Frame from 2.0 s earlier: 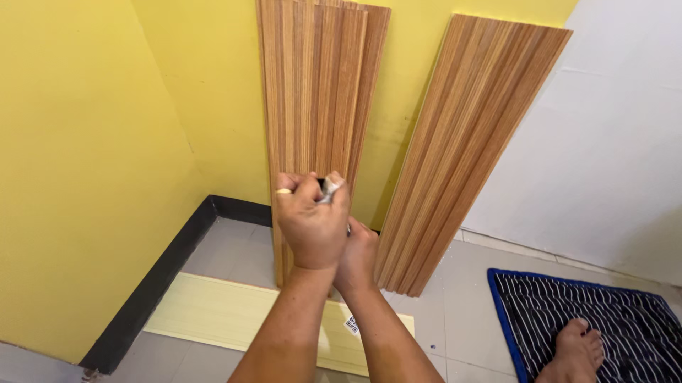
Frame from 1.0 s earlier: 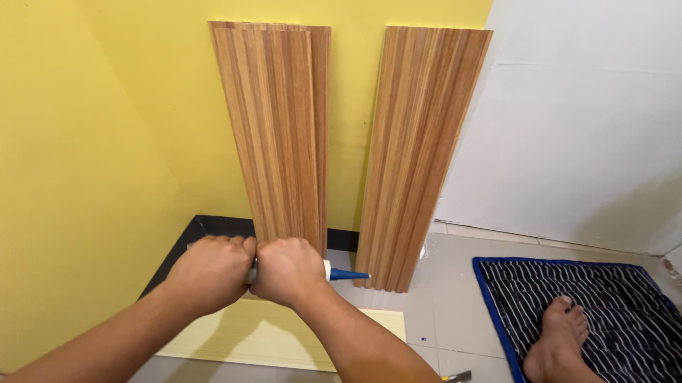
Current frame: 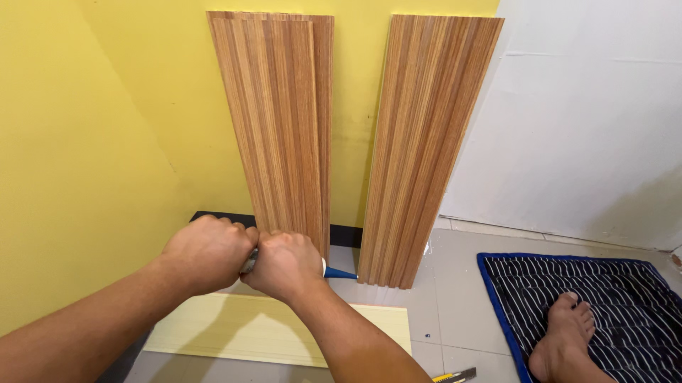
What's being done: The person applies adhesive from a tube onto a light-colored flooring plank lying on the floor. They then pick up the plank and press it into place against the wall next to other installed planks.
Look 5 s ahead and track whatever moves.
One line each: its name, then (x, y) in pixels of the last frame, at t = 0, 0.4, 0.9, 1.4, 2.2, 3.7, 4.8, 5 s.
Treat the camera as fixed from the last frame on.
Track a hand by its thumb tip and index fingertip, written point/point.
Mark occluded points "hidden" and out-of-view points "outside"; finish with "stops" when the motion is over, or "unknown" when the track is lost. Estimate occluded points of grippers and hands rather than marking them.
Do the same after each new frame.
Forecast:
white adhesive tube: (259, 262) (289, 243) (273, 233) (276, 227) (294, 243) (260, 251) (329, 242) (331, 234)
blue nozzle: (339, 273) (344, 276) hidden hidden (353, 289) (336, 272) (345, 306) (346, 298)
left hand: (233, 259)/(235, 251) (284, 247)/(281, 240) (295, 251)/(293, 234) (297, 248)/(294, 234) (290, 239)/(287, 231) (234, 248)/(235, 250) (300, 190)/(278, 174) (331, 204)/(309, 188)
right hand: (245, 270)/(262, 257) (276, 247)/(282, 235) (283, 255)/(294, 248) (288, 252)/(297, 245) (280, 251)/(290, 246) (263, 264)/(276, 227) (312, 247)/(315, 241) (303, 245)/(314, 229)

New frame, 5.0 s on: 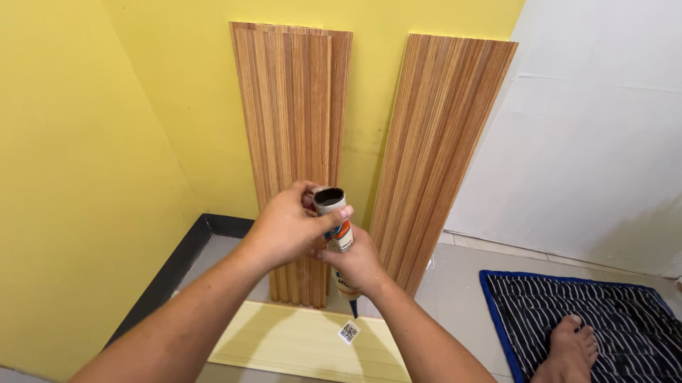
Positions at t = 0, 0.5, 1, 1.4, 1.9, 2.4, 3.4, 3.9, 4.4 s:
white adhesive tube: (341, 243) (345, 244) (348, 250) (348, 252) (348, 259) (351, 260) (351, 257) (355, 257) (360, 254)
blue nozzle: (354, 307) (355, 305) (362, 315) (358, 310) (357, 317) (359, 318) (372, 322) (345, 315) (356, 303)
left hand: (344, 214)/(321, 197) (335, 208)/(332, 198) (327, 237)/(327, 226) (340, 241)/(329, 230) (335, 254)/(331, 239) (341, 259)/(337, 240) (354, 230)/(342, 231) (323, 200)/(337, 202) (317, 240)/(353, 237)
right hand: (312, 253)/(323, 237) (314, 250)/(328, 238) (322, 254)/(326, 241) (322, 255)/(328, 242) (326, 264)/(327, 246) (327, 266)/(331, 251) (323, 260)/(332, 247) (332, 236)/(334, 235) (333, 244)/(336, 243)

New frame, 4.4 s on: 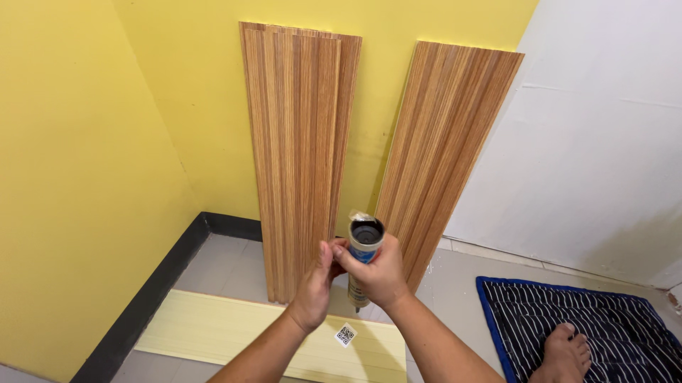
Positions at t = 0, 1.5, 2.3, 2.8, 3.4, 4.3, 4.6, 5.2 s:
white adhesive tube: (362, 261) (351, 272) (344, 275) (343, 277) (354, 309) (346, 267) (343, 266) (336, 252)
blue nozzle: (357, 310) hidden (361, 326) (356, 329) (363, 334) (354, 330) (349, 333) (330, 321)
left hand: (320, 245)/(355, 243) (337, 280)/(360, 242) (333, 278)/(346, 246) (333, 278)/(348, 241) (388, 248)/(338, 266) (368, 239)/(354, 205) (360, 242)/(350, 204) (346, 208)/(338, 187)
right hand: (336, 250)/(339, 248) (327, 282)/(336, 261) (323, 285)/(329, 269) (322, 285)/(326, 269) (324, 276)/(327, 261) (330, 247)/(327, 244) (328, 246)/(324, 241) (322, 260)/(326, 254)

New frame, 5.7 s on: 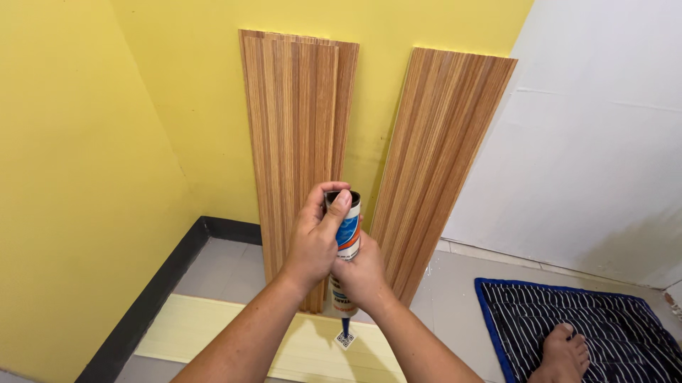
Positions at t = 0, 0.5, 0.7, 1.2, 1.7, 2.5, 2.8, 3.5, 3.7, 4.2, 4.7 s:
white adhesive tube: (345, 251) (342, 251) (342, 253) (340, 251) (340, 252) (248, 224) (223, 225) (278, 261) (284, 265) (293, 259) (314, 251)
blue nozzle: (345, 327) (346, 322) (345, 321) (344, 318) (342, 317) (332, 253) (311, 230) (368, 273) (365, 283) (361, 295) (395, 267)
left hand: (344, 196)/(349, 191) (333, 202)/(343, 194) (334, 207)/(341, 195) (330, 212)/(337, 194) (369, 239)/(329, 192) (229, 195)/(233, 194) (200, 204)/(206, 202) (256, 238)/(259, 238) (255, 234)/(256, 234) (214, 222)/(229, 212) (260, 216)/(273, 214)
right hand: (325, 253)/(328, 240) (322, 256)/(326, 243) (318, 255)/(325, 243) (315, 253)/(324, 245) (321, 251)/(322, 238) (431, 359)/(466, 279) (584, 332)/(552, 348) (363, 270)/(350, 270) (359, 275)/(345, 275) (357, 284)/(343, 283) (387, 259)/(375, 255)

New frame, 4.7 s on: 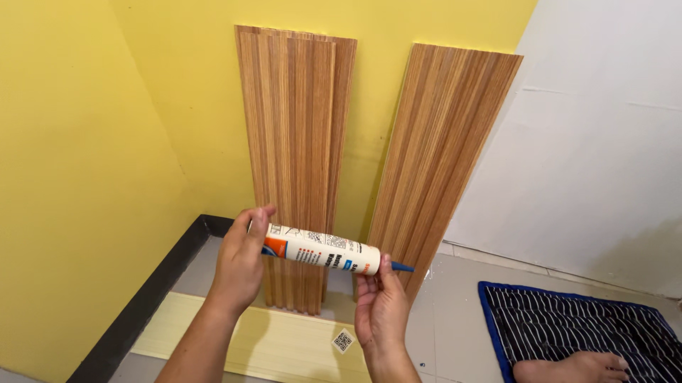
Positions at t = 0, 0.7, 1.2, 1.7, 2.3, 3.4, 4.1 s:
white adhesive tube: (314, 249) (300, 281) (297, 293) (284, 302) (284, 307) (313, 309) (298, 310)
blue nozzle: (400, 267) (378, 271) (354, 257) (351, 308) (348, 319) hidden (362, 322)
left hand: (257, 213)/(272, 210) (304, 296)/(307, 263) (301, 315)/(303, 287) (292, 306)/(299, 294) (291, 316)/(298, 304) (328, 313)/(328, 302) (304, 318)/(313, 304)
right hand: (392, 258)/(379, 254) (372, 268)/(360, 266) (373, 296)/(373, 278) (348, 319)/(355, 312) (344, 324)/(348, 320) (363, 336)/(365, 340) (358, 331)/(362, 324)

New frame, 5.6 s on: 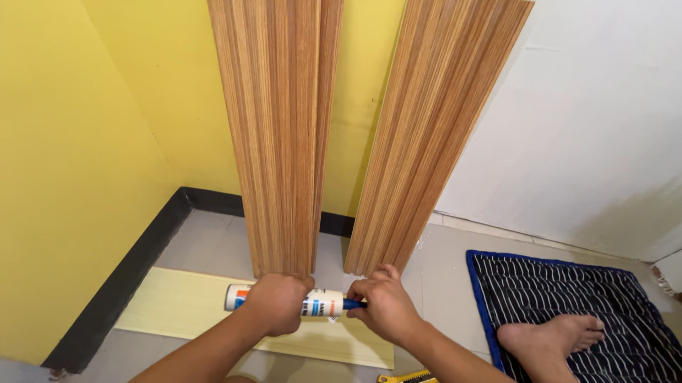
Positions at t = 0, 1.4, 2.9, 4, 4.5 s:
white adhesive tube: (286, 301) (320, 319) (277, 297) (203, 286) (160, 283)
blue nozzle: (354, 304) (390, 321) (361, 328) (357, 330) (355, 328)
left hand: (290, 311)/(302, 297) (332, 336)/(336, 315) (288, 308)/(296, 302) (227, 300)/(228, 295) (184, 295)/(185, 288)
right hand: (351, 318)/(353, 306) (386, 329)/(393, 322) (361, 336)/(364, 330) (357, 338)/(362, 331) (355, 337)/(358, 328)

